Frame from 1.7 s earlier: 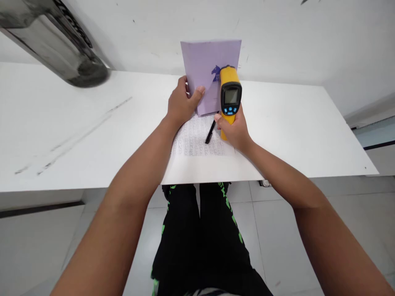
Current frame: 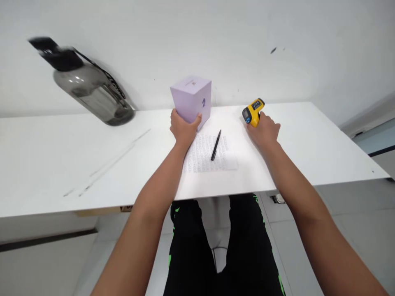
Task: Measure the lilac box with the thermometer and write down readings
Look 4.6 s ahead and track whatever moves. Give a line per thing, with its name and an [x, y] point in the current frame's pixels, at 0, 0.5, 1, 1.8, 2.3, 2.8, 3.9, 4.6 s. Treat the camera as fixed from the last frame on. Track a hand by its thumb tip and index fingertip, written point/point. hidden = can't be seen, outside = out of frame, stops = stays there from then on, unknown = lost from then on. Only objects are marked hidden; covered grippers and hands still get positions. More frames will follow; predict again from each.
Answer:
lilac box: [193, 102] [187, 101] [185, 100] [185, 98] stops
yellow infrared thermometer: [254, 113] [250, 119] [254, 123] stops
black pen: [216, 146] [216, 146] [210, 144] [251, 136] [242, 135] [242, 135] [243, 135] [252, 134]
right hand: [245, 121]/[255, 117] [245, 127]/[250, 120] [221, 140]/[217, 143] [225, 134]/[232, 142] [221, 139]/[234, 148] [224, 140]/[236, 147] [224, 140]/[238, 147] [225, 130]/[229, 145]

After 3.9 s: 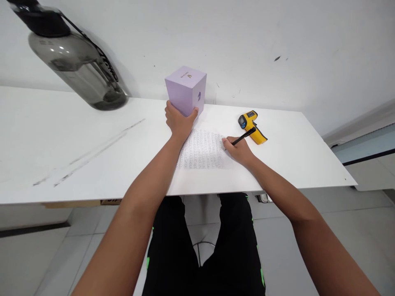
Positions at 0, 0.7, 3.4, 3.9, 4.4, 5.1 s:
lilac box: [187, 90] [187, 91] [188, 89] [190, 92] [196, 97] [205, 104]
yellow infrared thermometer: [252, 126] [252, 126] [252, 126] [249, 112] [221, 119] [226, 118]
black pen: [242, 136] [251, 136] [221, 154] stops
right hand: [221, 139]/[234, 148] [224, 130]/[226, 144] [244, 110]/[256, 96] [244, 114]/[245, 112] [216, 135]/[226, 111] [214, 127]/[233, 108]

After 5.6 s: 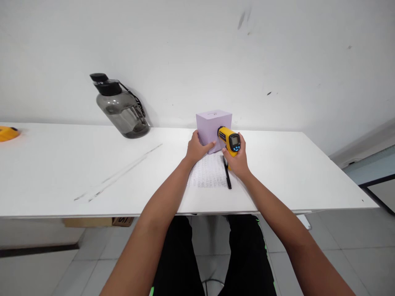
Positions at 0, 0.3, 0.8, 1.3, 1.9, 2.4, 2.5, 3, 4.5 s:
yellow infrared thermometer: [230, 142] [229, 141] [229, 141] [245, 137] [243, 138] [243, 139] [243, 137] [235, 140] [236, 140]
left hand: [215, 143]/[202, 131] [215, 143]/[203, 132] [215, 143]/[203, 132] [214, 142]/[199, 128] [213, 142]/[196, 127] [213, 142]/[196, 127] [212, 142]/[197, 127] [212, 144]/[197, 129] [206, 143]/[193, 133]
right hand: [221, 149]/[235, 131] [222, 148]/[235, 132] [221, 148]/[234, 132] [233, 143]/[254, 129] [232, 144]/[251, 129] [236, 144]/[246, 132] [238, 144]/[246, 132] [230, 144]/[238, 137] [237, 138]/[241, 136]

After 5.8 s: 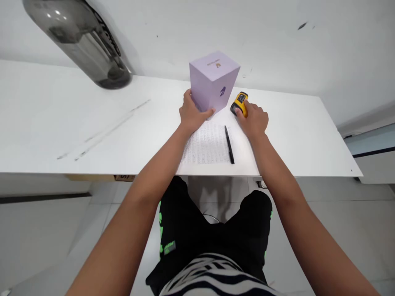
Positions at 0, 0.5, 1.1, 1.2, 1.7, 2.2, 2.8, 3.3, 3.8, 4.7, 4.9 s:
lilac box: [214, 82] [212, 81] [212, 84] [211, 84] [212, 84] [210, 82] [215, 89] [217, 92] stops
yellow infrared thermometer: [240, 104] [240, 106] [240, 103] [239, 103] [238, 103] [237, 103] [248, 112] stops
black pen: [229, 145] [229, 145] [229, 145] [229, 145] [229, 145] [229, 145] [229, 145] [242, 137] [285, 152] [282, 154] [288, 146]
left hand: [214, 111]/[193, 91] [210, 114]/[191, 93] [210, 115]/[191, 93] [211, 115]/[192, 93] [211, 114]/[191, 93] [210, 116]/[189, 94] [207, 112]/[191, 100] [208, 126]/[201, 117] [239, 147]/[229, 126] stops
right hand: [235, 108]/[242, 101] [236, 113]/[242, 106] [235, 107]/[240, 102] [234, 106]/[240, 102] [232, 105]/[239, 100] [232, 107]/[235, 101] [226, 141]/[223, 128] [247, 131]/[241, 128] [264, 123]/[247, 131] [253, 134]/[246, 139] [254, 130]/[250, 144]

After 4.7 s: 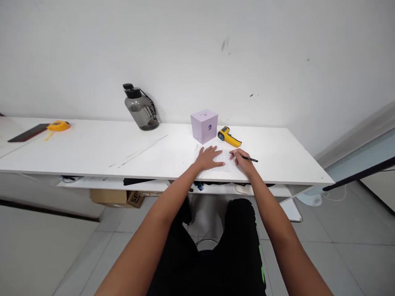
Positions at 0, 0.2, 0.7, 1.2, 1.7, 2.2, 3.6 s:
black pen: [246, 158] [249, 153] [245, 154] [246, 152] [245, 151] [245, 152] [224, 154]
right hand: [231, 149]/[230, 155] [232, 147]/[234, 158] [231, 153]/[232, 161] [232, 153]/[232, 161] [232, 153]/[232, 161] [232, 152]/[233, 160] [227, 148]/[221, 142]

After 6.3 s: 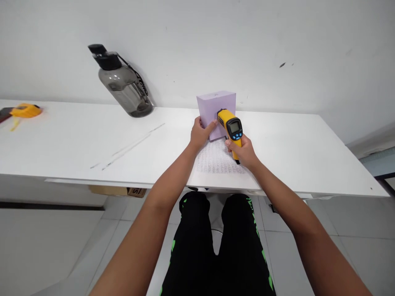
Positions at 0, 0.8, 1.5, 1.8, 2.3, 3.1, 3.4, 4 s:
yellow infrared thermometer: [231, 129] [234, 126] [236, 126] [236, 126] stops
left hand: [217, 121]/[208, 116] [221, 122]/[210, 118] [220, 122]/[209, 118] [220, 122]/[209, 118] [220, 122]/[209, 118] [220, 122]/[210, 118] [220, 122]/[210, 117] [217, 123]/[200, 113]
right hand: [223, 141]/[230, 140] [225, 135]/[228, 134] [226, 134]/[230, 134] [226, 134]/[230, 134] [226, 133]/[230, 134] [225, 134]/[230, 134] [225, 135]/[230, 134] [228, 134]/[240, 118]

